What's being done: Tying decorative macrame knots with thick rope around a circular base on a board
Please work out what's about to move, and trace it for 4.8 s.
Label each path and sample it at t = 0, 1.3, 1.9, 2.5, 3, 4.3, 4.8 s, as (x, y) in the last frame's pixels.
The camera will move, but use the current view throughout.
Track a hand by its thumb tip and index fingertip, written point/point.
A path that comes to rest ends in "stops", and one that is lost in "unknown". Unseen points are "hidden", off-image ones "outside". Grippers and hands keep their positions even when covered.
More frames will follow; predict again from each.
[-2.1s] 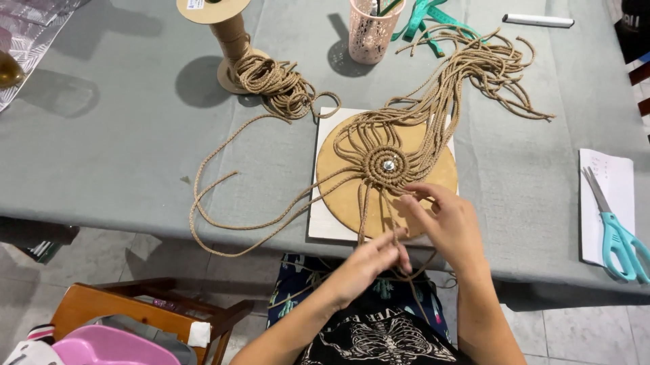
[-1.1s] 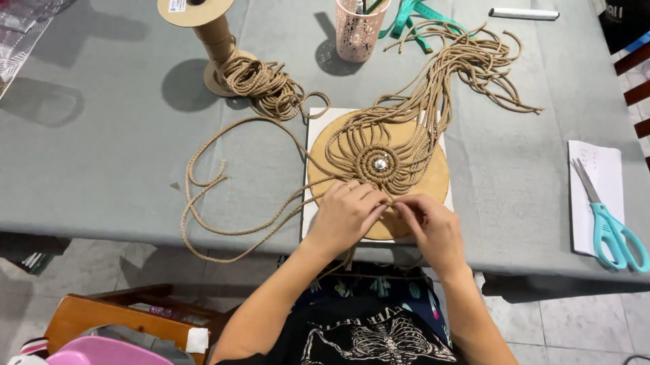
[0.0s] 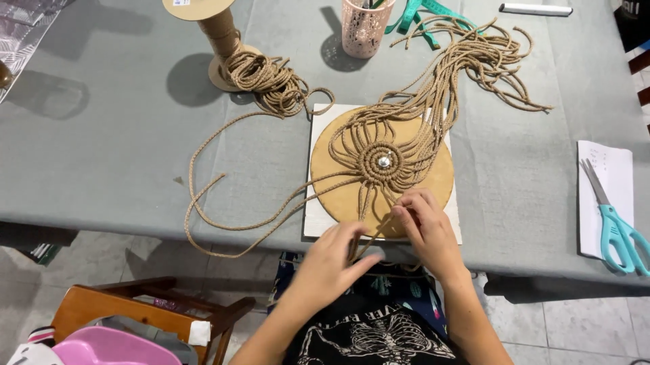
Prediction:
left hand: (380, 259)/(369, 232) (370, 193)/(379, 188) (360, 235)/(357, 234) (390, 181)/(395, 172) (390, 194)/(391, 182) (336, 265)/(328, 248) (358, 199)/(351, 193)
right hand: (398, 208)/(397, 207) (392, 191)/(392, 183) (386, 186)/(393, 186) (401, 195)/(399, 190) (407, 197)/(409, 182) (404, 188)/(403, 201) (403, 198)/(403, 185)

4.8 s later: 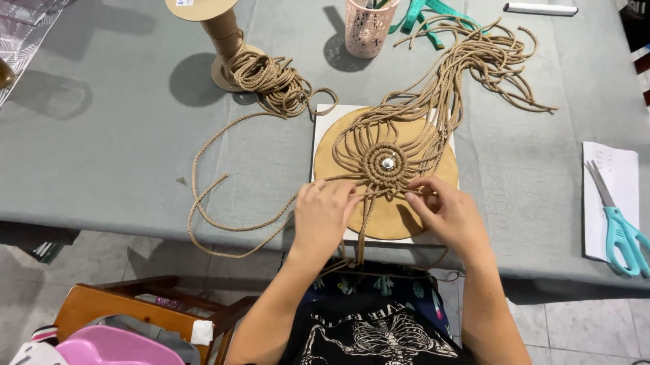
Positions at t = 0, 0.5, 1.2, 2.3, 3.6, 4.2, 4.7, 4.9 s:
left hand: (360, 199)/(354, 193) (378, 201)/(373, 197) (386, 187)/(380, 176) (409, 212)/(421, 201) (390, 211)/(383, 209) (419, 258)/(411, 254) (387, 189)/(373, 187) (390, 198)/(381, 198)
right hand: (407, 198)/(406, 185) (395, 189)/(396, 182) (396, 191)/(399, 187) (424, 188)/(418, 186) (584, 241)/(590, 251) (446, 240)/(419, 228) (398, 223)/(412, 218) (401, 219)/(413, 217)

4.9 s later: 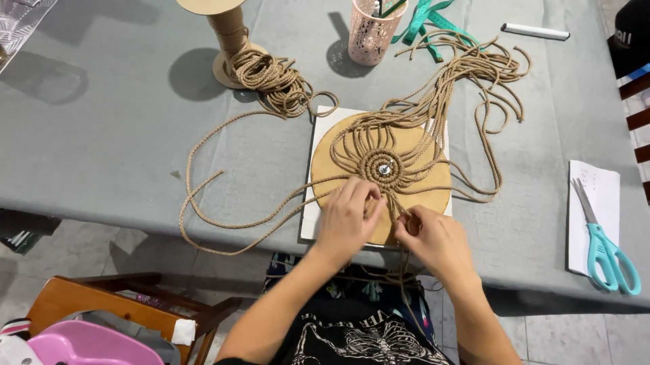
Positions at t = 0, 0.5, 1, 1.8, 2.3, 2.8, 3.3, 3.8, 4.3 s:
left hand: (386, 204)/(377, 202) (425, 289)/(422, 264) (374, 164)/(372, 154) (329, 277)/(329, 251) (404, 229)/(402, 200) (382, 204)/(381, 185) (378, 192)/(379, 192) stops
right hand: (395, 225)/(407, 224) (412, 207)/(402, 203) (416, 201)/(413, 186) (415, 209)/(413, 208) (407, 202)/(399, 206) (398, 213)/(400, 187) (400, 201)/(398, 189) (398, 200)/(397, 193) (395, 196)/(394, 187)

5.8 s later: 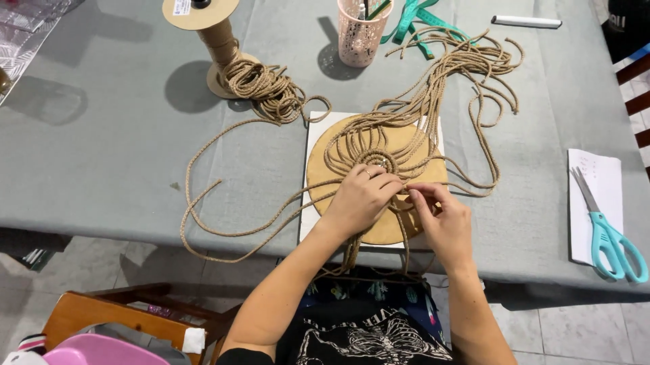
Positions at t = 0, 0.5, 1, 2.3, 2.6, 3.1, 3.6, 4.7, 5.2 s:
left hand: (395, 193)/(398, 188) (392, 207)/(390, 196) (324, 328)/(321, 331) (383, 204)/(374, 200) (378, 212)/(370, 208) (389, 208)/(371, 193) (388, 241)/(374, 204) (397, 208)/(395, 201) (379, 286)/(373, 257)
right hand: (412, 191)/(409, 189) (401, 200)/(400, 200) (406, 195)/(406, 202) (394, 195)/(393, 184) (392, 191)/(392, 182) (388, 192)/(395, 186) (402, 226)/(411, 232) (415, 203)/(415, 202) (415, 209)/(414, 204)

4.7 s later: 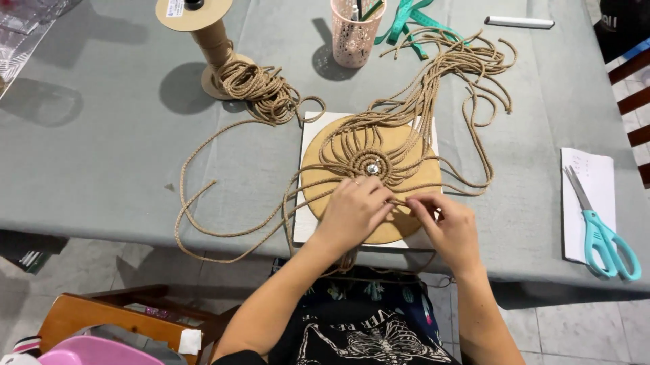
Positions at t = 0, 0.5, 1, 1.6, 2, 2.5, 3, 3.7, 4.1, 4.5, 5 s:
left hand: (391, 207)/(389, 200) (373, 285)/(367, 256) (395, 247)/(380, 219) (377, 206)/(373, 192) (371, 193)/(378, 195) (371, 209)/(365, 203) (354, 255)/(357, 246) (390, 188)/(393, 187) (390, 214)/(385, 206) (337, 333)/(327, 322) (395, 207)/(388, 194)
right hand: (409, 201)/(408, 201) (409, 208)/(408, 203) (399, 209)/(401, 210) (398, 209)/(398, 189) (395, 196)/(391, 187) (383, 193)/(386, 185) (388, 191)/(389, 184) (398, 202)/(400, 193) (398, 200)/(400, 197) (407, 194)/(404, 194) (398, 190)/(393, 192)

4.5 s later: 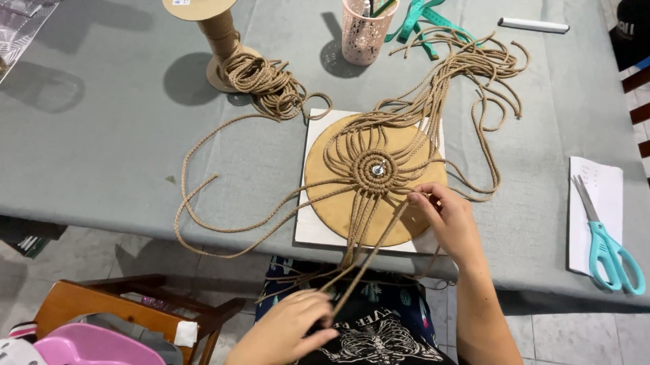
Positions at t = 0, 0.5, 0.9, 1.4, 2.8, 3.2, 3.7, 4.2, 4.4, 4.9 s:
left hand: (339, 336)/(328, 323) (402, 209)/(395, 196) (384, 206)/(377, 195) (387, 222)/(381, 218) (382, 187)/(372, 147) (357, 216)/(347, 166) (332, 262)/(314, 215) (331, 280)/(302, 280) (361, 290)/(323, 289) (315, 286)/(316, 285)
right hand: (414, 197)/(412, 197) (405, 193)/(401, 194) (404, 199)/(399, 184) (394, 192)/(398, 183) (378, 185)/(374, 145) (385, 203)/(379, 144) (371, 200)/(381, 142) (441, 242)/(451, 238) (451, 237)/(454, 244) (409, 248)/(409, 225)

